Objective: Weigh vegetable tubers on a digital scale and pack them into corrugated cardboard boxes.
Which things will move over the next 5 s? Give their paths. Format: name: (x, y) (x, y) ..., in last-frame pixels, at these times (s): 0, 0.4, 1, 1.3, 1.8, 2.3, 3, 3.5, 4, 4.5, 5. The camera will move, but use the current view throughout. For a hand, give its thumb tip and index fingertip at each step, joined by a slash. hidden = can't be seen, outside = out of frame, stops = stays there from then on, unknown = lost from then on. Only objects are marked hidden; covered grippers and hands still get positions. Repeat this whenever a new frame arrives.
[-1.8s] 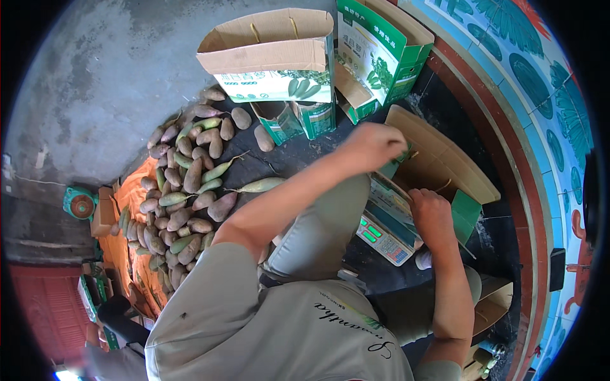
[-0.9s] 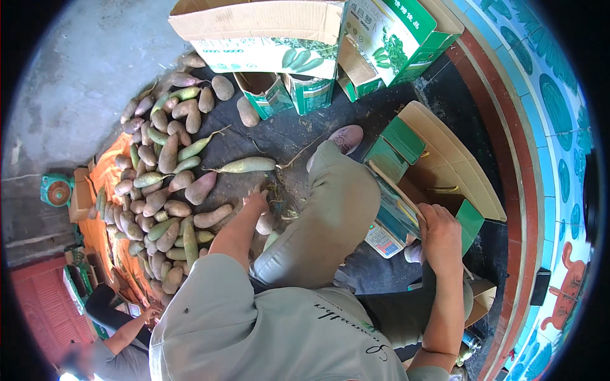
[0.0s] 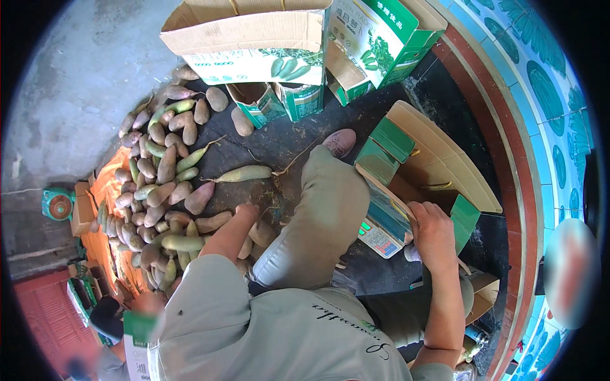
brown oblong tuber: (263, 233) (256, 240) (274, 160) (402, 160) (435, 204) hidden hidden hidden hidden hidden hidden
brown oblong tuber: (245, 247) (245, 247) (245, 247) (245, 247) (245, 247) (245, 247) (245, 247) (246, 241) (250, 238) (244, 246) (246, 203)
left hand: (259, 226)/(255, 212) (261, 238)/(256, 223) (245, 152)/(228, 154) (341, 137)/(318, 118) (424, 186)/(400, 170) (422, 149)/(421, 142) (249, 221)/(249, 215) (252, 233)/(251, 218) (258, 238)/(257, 224) (248, 248)/(250, 240) (250, 207)/(237, 200)
right hand: (415, 221)/(416, 209) (413, 216)/(414, 207) (407, 211)/(406, 207) (407, 211)/(406, 206) (409, 208)/(408, 205) (416, 207)/(416, 207) (419, 210)/(420, 206) (422, 218)/(419, 206) (422, 220)/(418, 204) (418, 216)/(416, 204) (412, 208)/(416, 207)

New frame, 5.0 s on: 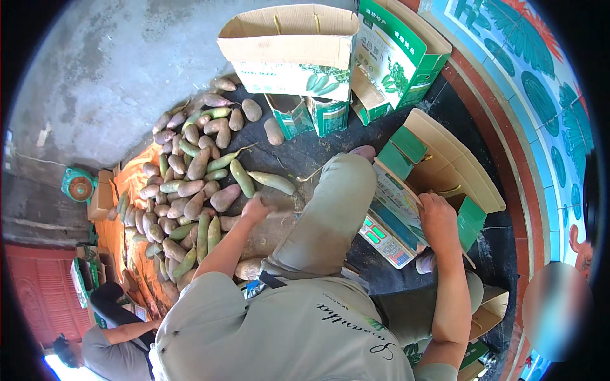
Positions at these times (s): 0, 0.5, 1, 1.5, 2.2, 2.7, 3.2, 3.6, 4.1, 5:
brown oblong tuber: (274, 201) (397, 136) (438, 191) hidden hidden hidden hidden hidden hidden hidden
pale green tapered radish: (273, 182) (273, 182) (273, 182) (273, 182) (273, 182) (273, 182) (272, 177) (276, 182) (286, 181) (441, 179)
left hand: (276, 208)/(264, 202) (388, 141)/(373, 119) (442, 173)/(437, 153) (309, 141)/(307, 139) (286, 210)/(284, 202) (294, 201)/(297, 193) (290, 196)/(291, 194) (291, 203)/(294, 199) (292, 193)/(282, 182) (426, 156)/(417, 143)
right hand: (424, 207)/(427, 205) (423, 206)/(425, 202) (425, 205)/(425, 205) (425, 207)/(425, 203) (429, 210)/(427, 202) (429, 220)/(427, 201) (428, 224)/(427, 203) (427, 223)/(427, 201) (423, 218)/(424, 201) (414, 212)/(420, 206)

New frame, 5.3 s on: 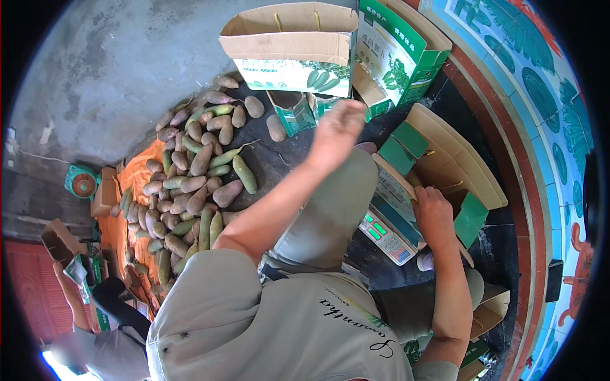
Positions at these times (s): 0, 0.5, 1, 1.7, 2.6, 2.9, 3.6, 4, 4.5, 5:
large purplish-brown tuber: hidden hidden hidden (265, 242) (272, 252) (274, 254) (279, 248) (273, 222) (323, 107) (437, 176)
left hand: (365, 119)/(365, 110) (272, 207)/(268, 207) (264, 266)/(262, 255) (278, 262)/(279, 258) (276, 233)/(264, 215) (279, 242)/(270, 234) (289, 246)/(282, 236) (280, 230)/(275, 209) (305, 113)/(283, 87) (435, 170)/(428, 140)
right hand: (416, 205)/(421, 199) (420, 204)/(423, 191) (424, 204)/(426, 191) (425, 205)/(425, 190) (427, 213)/(426, 192) (427, 213)/(424, 192) (421, 211)/(424, 193) (414, 209)/(419, 198) stops

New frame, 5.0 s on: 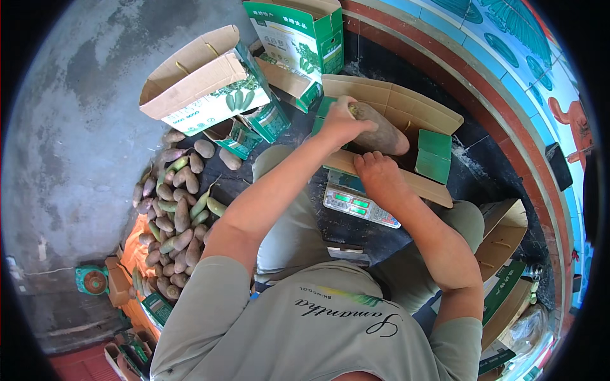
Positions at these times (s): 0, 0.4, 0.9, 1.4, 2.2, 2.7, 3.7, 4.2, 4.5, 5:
large purplish-brown tuber: (378, 130) (366, 147) hidden hidden hidden hidden hidden hidden hidden hidden
long green radish: (221, 275) (221, 275) (221, 275) (221, 275) (221, 275) (221, 275) (222, 268) (233, 265) (243, 273) (246, 237)
left hand: (374, 126)/(356, 102) (317, 106)/(312, 92) (250, 205)/(247, 201) (265, 264)/(263, 260) (291, 269)/(290, 263) (285, 286)/(284, 279) (241, 272)/(223, 261) (239, 265)/(230, 260) (259, 272)/(258, 264) (252, 236)/(241, 229)
right hand: (367, 174)/(366, 167) (371, 172)/(370, 167) (367, 160)/(369, 153) (373, 150)/(373, 143) (379, 151)/(380, 143) (385, 146)/(389, 138) (388, 146)/(390, 137) (386, 146)/(388, 137) (386, 146)/(389, 139) (375, 154)/(379, 146)

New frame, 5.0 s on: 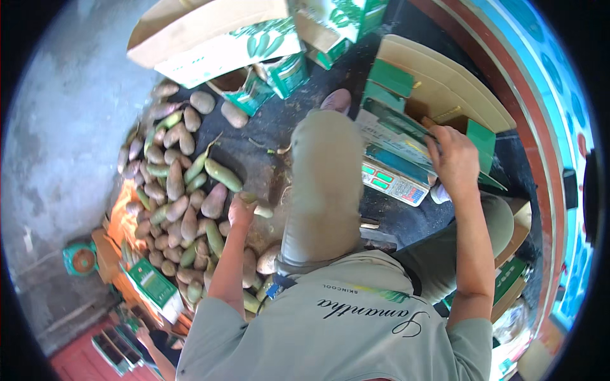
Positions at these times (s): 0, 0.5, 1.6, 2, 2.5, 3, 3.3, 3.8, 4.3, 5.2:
long green radish: (254, 205) (271, 62) (419, 109) stops
left hand: (259, 204)/(247, 194) (234, 81)/(219, 68) (339, 72)/(338, 63) (333, 71)/(328, 67) (327, 67)/(325, 63) (328, 67)/(327, 63) (328, 66)/(327, 63) (331, 64)/(330, 63) (334, 62)/(335, 63) (270, 196)/(266, 196)
right hand: (434, 138)/(441, 132) (426, 151)/(428, 150) (419, 143)/(428, 139) (423, 136)/(429, 130) unknown

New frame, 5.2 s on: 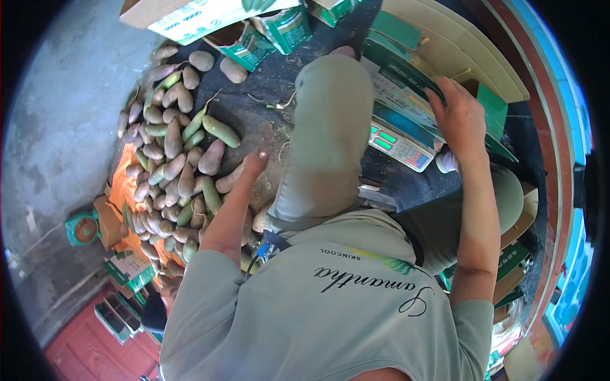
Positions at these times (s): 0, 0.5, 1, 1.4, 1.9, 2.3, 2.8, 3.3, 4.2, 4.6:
plump brown tuber: (261, 218) (261, 218) (261, 218) (264, 215) (261, 208) (271, 165) (267, 159) (257, 149) (235, 125) (209, 89)
left hand: (270, 152)/(267, 153) (287, 203)/(286, 200) (292, 215)/(293, 209) (290, 216)/(291, 211) (279, 216)/(276, 202) (285, 177)/(264, 158) (281, 160)/(263, 149) (285, 152)/(269, 143) (236, 130)/(215, 126) (196, 102)/(182, 103)
right hand: (434, 94)/(440, 85) (442, 95)/(447, 84) (445, 95)/(451, 84) (445, 95)/(451, 85) (443, 94)/(450, 84) (440, 96)/(447, 87) (432, 97)/(441, 89) (428, 98)/(438, 91) (455, 93)/(464, 90) (463, 90)/(470, 92)

